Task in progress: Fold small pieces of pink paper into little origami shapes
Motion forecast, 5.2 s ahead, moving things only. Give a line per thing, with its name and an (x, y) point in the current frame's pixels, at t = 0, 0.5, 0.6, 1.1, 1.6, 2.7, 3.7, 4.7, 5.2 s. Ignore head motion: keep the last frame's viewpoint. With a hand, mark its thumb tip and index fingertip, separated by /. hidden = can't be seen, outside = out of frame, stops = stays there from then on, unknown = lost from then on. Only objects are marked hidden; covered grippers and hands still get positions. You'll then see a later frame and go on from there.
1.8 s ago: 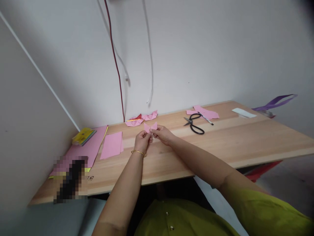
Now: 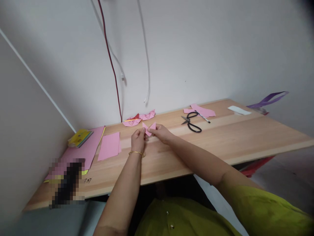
left hand: (145, 129)/(146, 134) (151, 132)/(150, 135) stops
right hand: (149, 130)/(149, 132) (150, 124)/(151, 131) (151, 123)/(151, 131) (149, 127)/(151, 132) (150, 129)/(152, 132) (158, 117)/(158, 120) (150, 127)/(151, 129) (150, 127)/(151, 131) (149, 131)/(150, 132)

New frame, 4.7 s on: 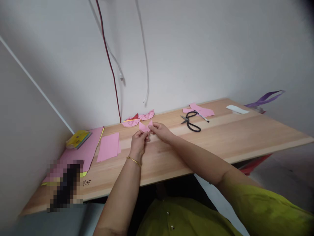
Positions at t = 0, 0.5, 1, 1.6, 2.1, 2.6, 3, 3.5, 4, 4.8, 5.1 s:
right hand: (149, 127)/(151, 131) (148, 131)/(149, 132) (149, 129)/(149, 133) (153, 121)/(152, 128) (149, 130)/(149, 132) (148, 131)/(148, 133) (148, 133)/(149, 134) (149, 130)/(150, 132) (153, 123)/(153, 124) (148, 132)/(149, 132) (150, 132)/(148, 126)

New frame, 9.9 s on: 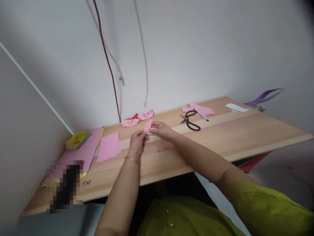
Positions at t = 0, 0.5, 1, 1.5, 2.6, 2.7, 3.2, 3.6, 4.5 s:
small pink folded paper piece: (148, 127) (152, 133) (152, 133) (152, 132) stops

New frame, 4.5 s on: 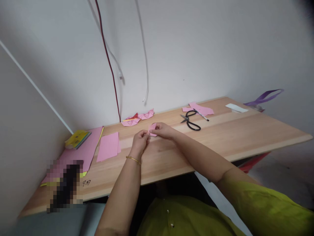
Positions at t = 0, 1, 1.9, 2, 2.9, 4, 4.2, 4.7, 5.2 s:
small pink folded paper piece: (153, 130) (149, 128) (147, 128) (147, 128) (147, 130) (146, 130) (147, 131) (145, 129) (148, 131)
left hand: (151, 133)/(149, 135) (148, 131)/(147, 133) (150, 132)/(147, 133) (149, 132)/(147, 134) (150, 132)/(149, 132) (146, 130)/(147, 133) (143, 128)/(146, 133) (149, 132)/(148, 132) (150, 132)/(149, 133)
right hand: (150, 132)/(150, 132) (149, 131)/(148, 131) (149, 130)/(150, 131) (149, 128)/(151, 132) (149, 131)/(149, 131) (148, 136)/(147, 136) (148, 136)/(147, 137) (148, 135)/(148, 132) (150, 125)/(150, 132)

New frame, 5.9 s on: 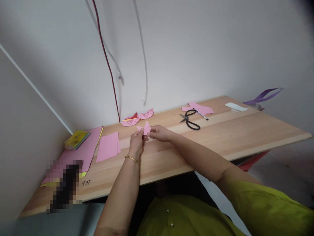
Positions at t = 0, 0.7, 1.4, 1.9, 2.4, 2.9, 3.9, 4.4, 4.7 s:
left hand: (145, 129)/(146, 133) (148, 132)/(148, 131) (151, 133)/(150, 132) (150, 133)/(150, 133) (147, 132)/(145, 131) (148, 132)/(145, 132) (150, 132)/(149, 133) stops
right hand: (148, 135)/(148, 137) (149, 135)/(147, 136) (148, 131)/(149, 131) (149, 129)/(150, 129) (149, 129)/(147, 125) (149, 127)/(149, 129) (150, 126)/(151, 131) (149, 128)/(150, 130) (149, 128)/(150, 130)

